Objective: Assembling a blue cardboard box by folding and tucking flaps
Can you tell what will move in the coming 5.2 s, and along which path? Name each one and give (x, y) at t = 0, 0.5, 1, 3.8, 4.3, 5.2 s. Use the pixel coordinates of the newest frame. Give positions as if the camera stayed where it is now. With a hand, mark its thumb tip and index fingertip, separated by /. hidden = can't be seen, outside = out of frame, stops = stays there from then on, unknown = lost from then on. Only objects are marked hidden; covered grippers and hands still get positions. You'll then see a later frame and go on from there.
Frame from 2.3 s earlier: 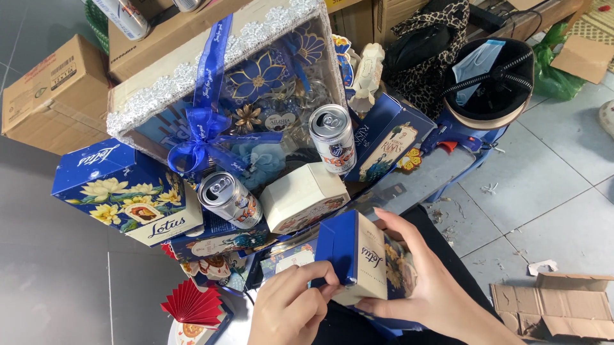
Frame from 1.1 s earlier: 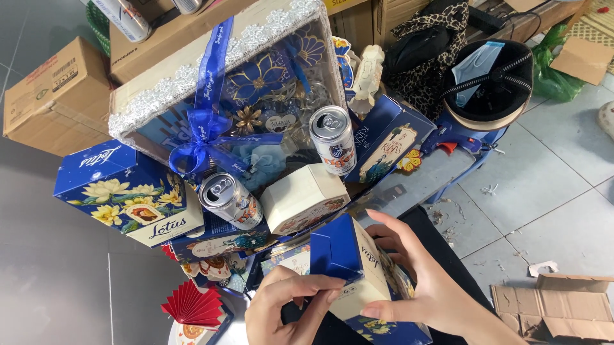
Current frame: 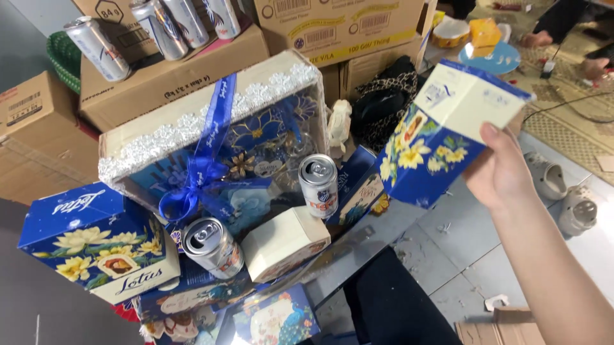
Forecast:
blue Lotus cardboard box: (446, 134) (405, 89) (341, 279) (362, 101) (361, 102) (353, 102)
right hand: (480, 130)/(464, 100) (427, 80)/(421, 40) (375, 309)/(341, 212) (388, 84)/(383, 50) (386, 88)/(384, 50) (373, 90)/(369, 55)

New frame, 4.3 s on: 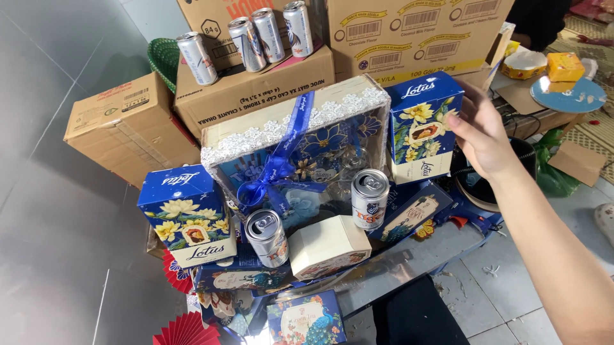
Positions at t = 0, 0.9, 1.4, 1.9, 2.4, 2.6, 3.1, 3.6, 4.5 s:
right hand: (450, 118)/(452, 83) (437, 119)/(437, 86) (433, 126)/(440, 85) (436, 126)/(447, 81) (434, 126)/(445, 80) (435, 126)/(446, 80) (441, 123)/(449, 89) (449, 116)/(459, 84) (443, 120)/(458, 75)

